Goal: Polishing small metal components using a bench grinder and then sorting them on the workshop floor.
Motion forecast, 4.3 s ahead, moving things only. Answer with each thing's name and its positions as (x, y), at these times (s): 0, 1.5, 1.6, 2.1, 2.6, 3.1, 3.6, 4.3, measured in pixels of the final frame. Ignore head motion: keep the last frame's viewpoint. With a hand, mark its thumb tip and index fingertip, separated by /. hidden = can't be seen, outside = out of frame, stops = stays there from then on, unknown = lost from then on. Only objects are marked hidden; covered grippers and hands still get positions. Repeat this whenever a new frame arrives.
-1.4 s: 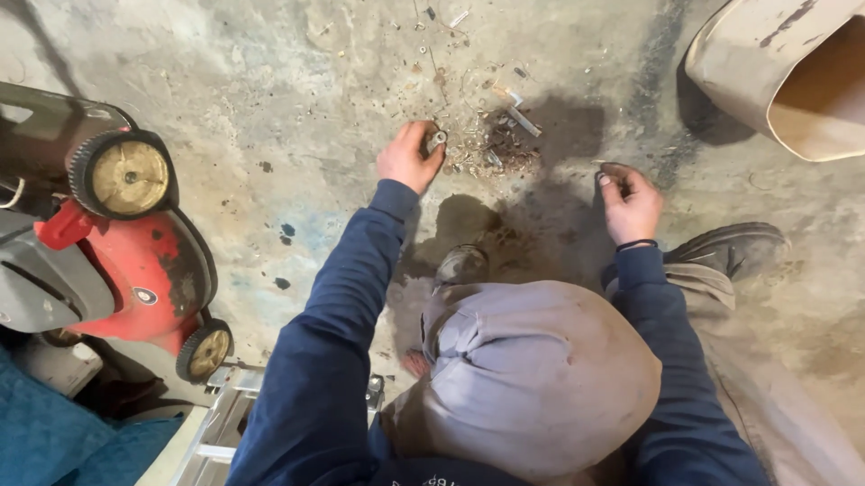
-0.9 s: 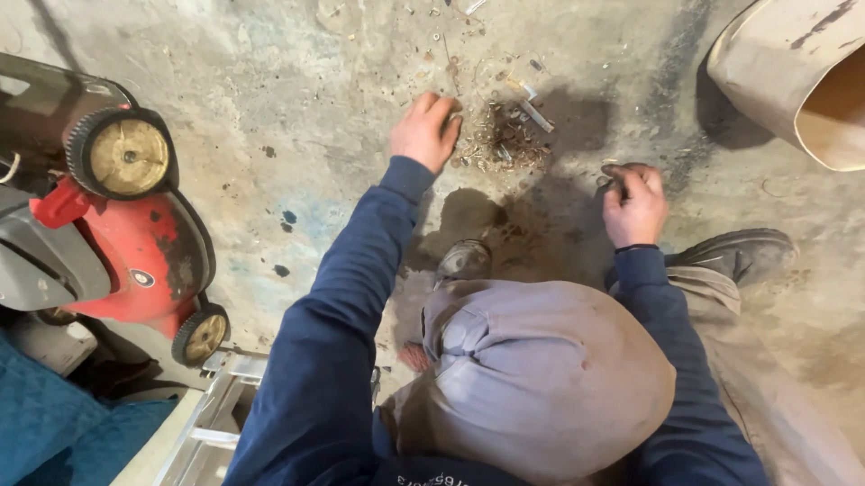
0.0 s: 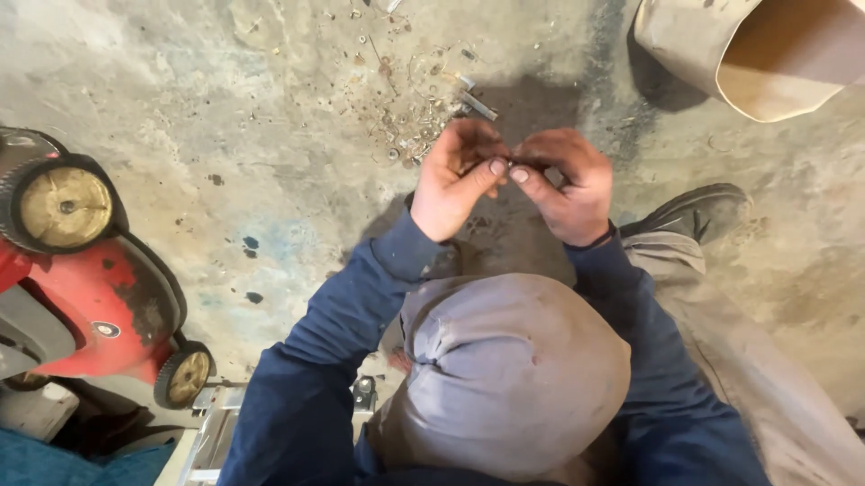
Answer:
small shiny metal nut: (510, 163) (529, 151) (530, 153) (528, 152) (508, 153) (516, 141) (628, 128) hidden
left hand: (499, 164)/(497, 138) (432, 105)/(428, 98) (434, 103)/(429, 98) (404, 106)/(403, 93) (455, 128)/(472, 114) (475, 174)/(476, 158) (546, 169)/(548, 148) (423, 151)/(430, 142)
right hand: (515, 170)/(523, 155) (529, 157)/(538, 155) (530, 158)/(539, 155) (528, 159)/(529, 144) (504, 158)/(514, 140) (517, 146)/(524, 131) (619, 132)/(632, 118) (470, 167)/(473, 146)

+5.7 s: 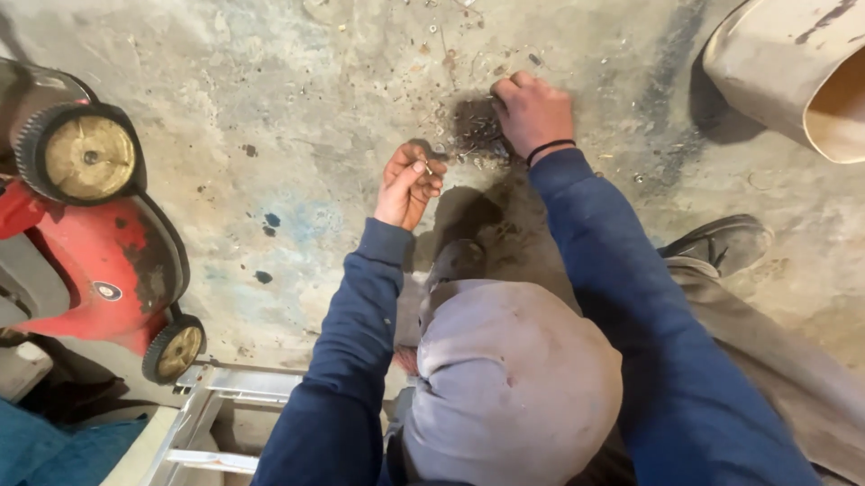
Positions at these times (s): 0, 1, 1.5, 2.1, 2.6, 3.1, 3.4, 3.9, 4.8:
handful of small screws and metal bits: (428, 170) (437, 168) (437, 177) (441, 163) (461, 148) (682, 163) hidden hidden hidden
left hand: (422, 162)/(426, 153) (413, 148)/(444, 137) (431, 157)/(445, 146) (446, 141)/(458, 121) (440, 123)/(466, 110) (637, 177)/(663, 124) (549, 145)/(555, 137) (604, 196)/(621, 178) (598, 184)/(605, 185)
right hand: (498, 103)/(501, 95) (489, 128)/(489, 122) (485, 143)/(487, 136) (527, 156)/(529, 154) (604, 156)/(616, 154) (729, 143)/(703, 125) outside (699, 201)/(709, 191) (643, 190)/(660, 187)

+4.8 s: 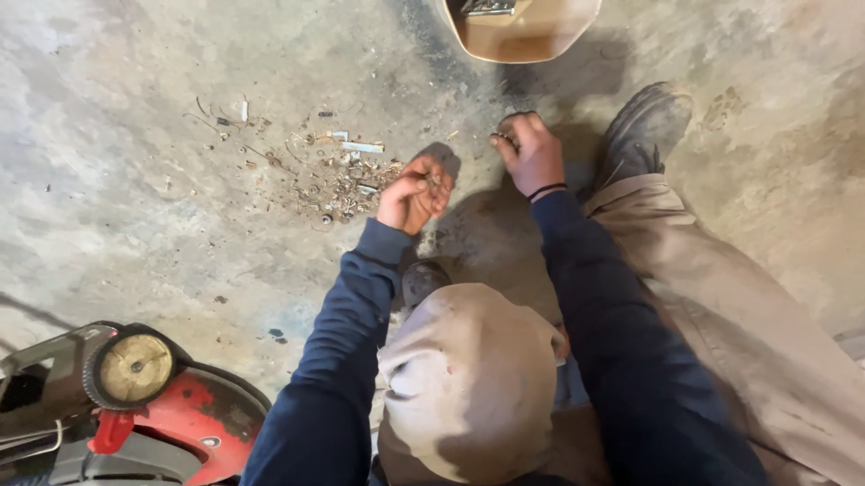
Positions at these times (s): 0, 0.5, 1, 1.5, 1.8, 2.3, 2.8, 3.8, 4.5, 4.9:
small shiny metal nut: hidden hidden hidden hidden (412, 181) (435, 167) (461, 151) hidden hidden hidden
left hand: (420, 181)/(431, 175) (417, 109)/(417, 80) (421, 100)/(423, 81) (400, 189)/(419, 189) (400, 209)/(419, 221) (345, 184)/(336, 186) (346, 221)/(355, 219) unknown
right hand: (495, 139)/(505, 128) (484, 164)/(486, 152) (479, 159)/(483, 149) (399, 210)/(399, 199) (416, 188)/(413, 169) (435, 172)/(442, 160) (463, 158)/(462, 142) unknown

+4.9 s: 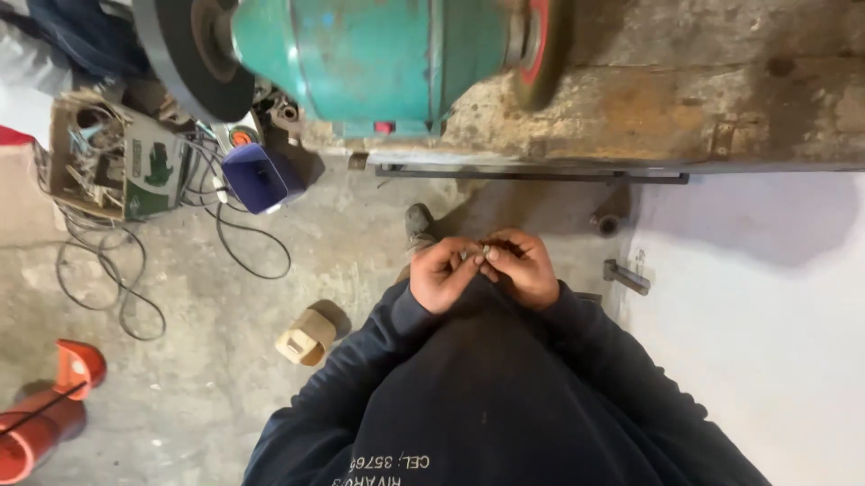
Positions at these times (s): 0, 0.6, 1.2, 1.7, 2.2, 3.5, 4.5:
small shiny metal nut: (487, 250) (527, 146) (529, 131) (520, 134) (526, 126) stops
left hand: (476, 260)/(478, 254) (524, 151)/(521, 144) (529, 138)/(527, 129) (519, 142)/(516, 136) (529, 131)/(522, 125) stops
right hand: (492, 256)/(486, 251) (533, 146)/(528, 146) (538, 136)/(536, 135) (533, 140)/(527, 134) (536, 130)/(537, 135) (537, 126)/(534, 128) (535, 127)/(532, 129)

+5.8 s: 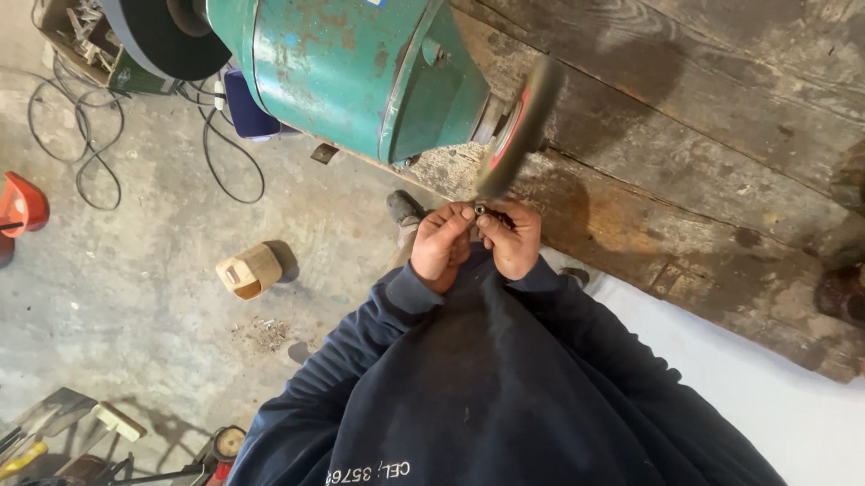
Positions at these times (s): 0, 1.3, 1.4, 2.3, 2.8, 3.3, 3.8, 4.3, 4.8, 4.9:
left hand: (463, 211)/(471, 216) (471, 214)/(467, 196) (468, 222)/(467, 201) (457, 226)/(458, 202) (465, 212)/(476, 198) (468, 209)/(475, 196) (443, 217)/(455, 219) (448, 242)/(457, 211) (450, 243)/(460, 217) (451, 246)/(464, 222)
right hand: (483, 217)/(481, 204) (487, 209)/(480, 205) (484, 216)/(475, 208) (485, 219)/(473, 219) (497, 204)/(482, 201) (496, 199)/(487, 195) (485, 230)/(479, 220) (542, 192)/(556, 185) (458, 252)/(455, 229) (460, 255)/(457, 237)

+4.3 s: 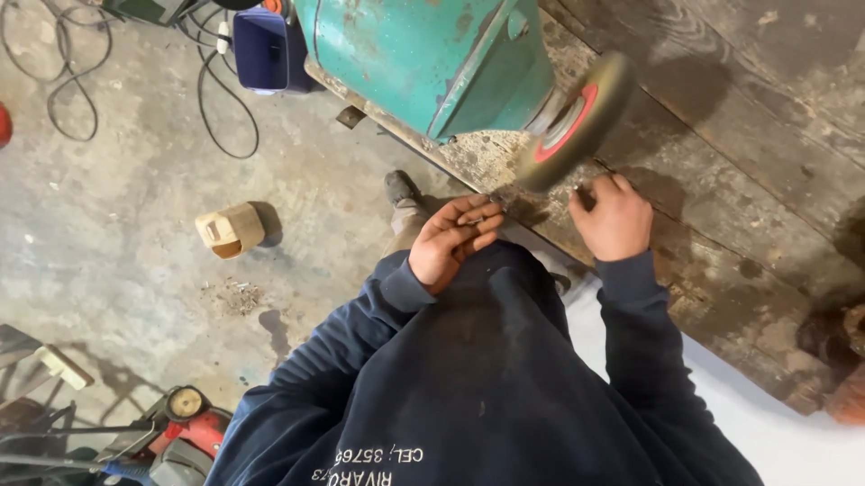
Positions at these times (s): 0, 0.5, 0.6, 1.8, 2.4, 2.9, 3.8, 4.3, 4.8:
small dark metal nut: (472, 223) (477, 223) (480, 225) (515, 189) (511, 210) (517, 210) (519, 195) (523, 191) (516, 198)
left hand: (470, 229)/(483, 199) (473, 230)/(486, 205) (474, 233)/(489, 211) (508, 193)/(515, 201) (507, 212)/(505, 216) (509, 211)/(508, 210) (508, 197)/(513, 194) (514, 195)/(516, 199) (504, 202)/(499, 208)
right hand: (572, 192)/(587, 187) (485, 240)/(486, 217) (485, 244)/(485, 225) (524, 201)/(497, 186) (517, 216)/(519, 195) (526, 211)/(521, 207) (531, 199)/(529, 199) (533, 193)/(526, 189) (535, 196)/(530, 196)

